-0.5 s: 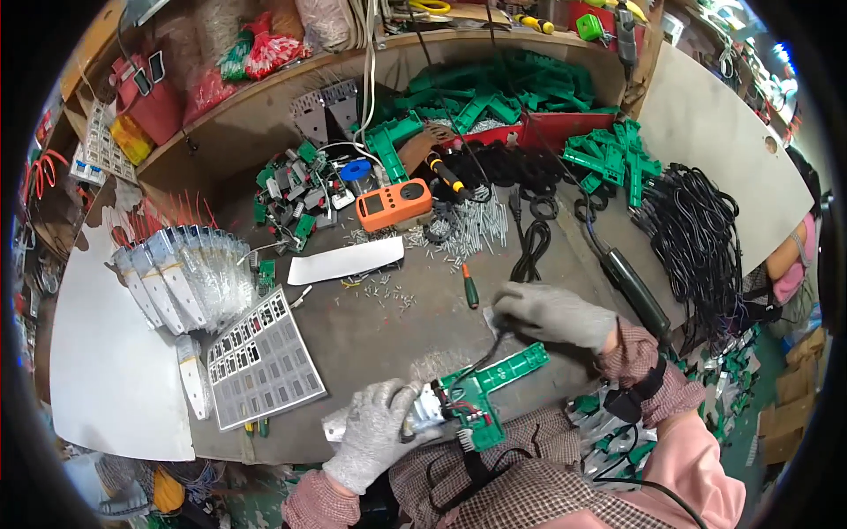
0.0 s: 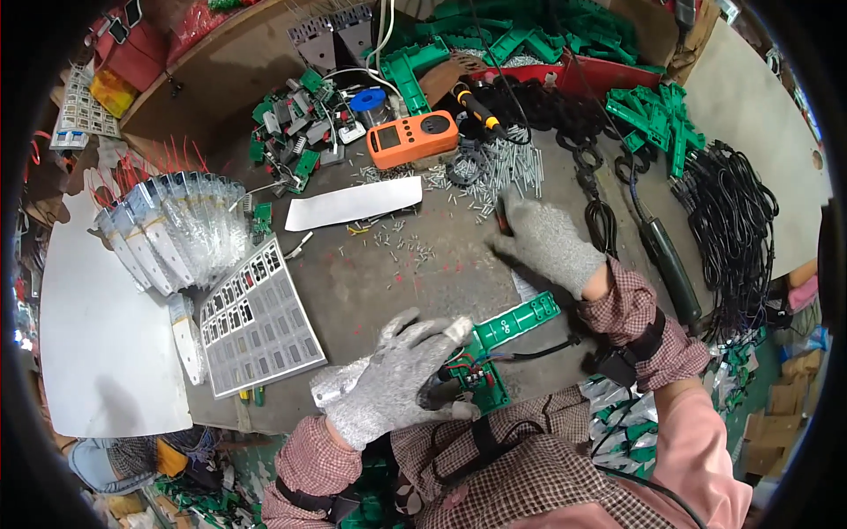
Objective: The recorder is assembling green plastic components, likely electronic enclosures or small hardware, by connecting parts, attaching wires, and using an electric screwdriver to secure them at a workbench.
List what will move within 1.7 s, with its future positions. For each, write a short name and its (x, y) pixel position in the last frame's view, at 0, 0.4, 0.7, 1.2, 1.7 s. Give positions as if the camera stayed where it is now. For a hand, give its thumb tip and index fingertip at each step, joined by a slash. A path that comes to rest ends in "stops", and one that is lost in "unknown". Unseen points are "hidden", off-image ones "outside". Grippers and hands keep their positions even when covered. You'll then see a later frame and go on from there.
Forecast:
small green and orange screwdriver: (503, 221) (510, 319) (505, 320) (505, 306) (522, 327)
left hand: (472, 422)/(462, 320) (469, 417)/(435, 304) (469, 415)/(434, 298) (471, 426)/(456, 317) (473, 413)/(451, 303)
right hand: (504, 229)/(511, 207) (534, 332)/(514, 311) (524, 337)/(498, 320) (523, 320)/(503, 298) (540, 338)/(522, 326)

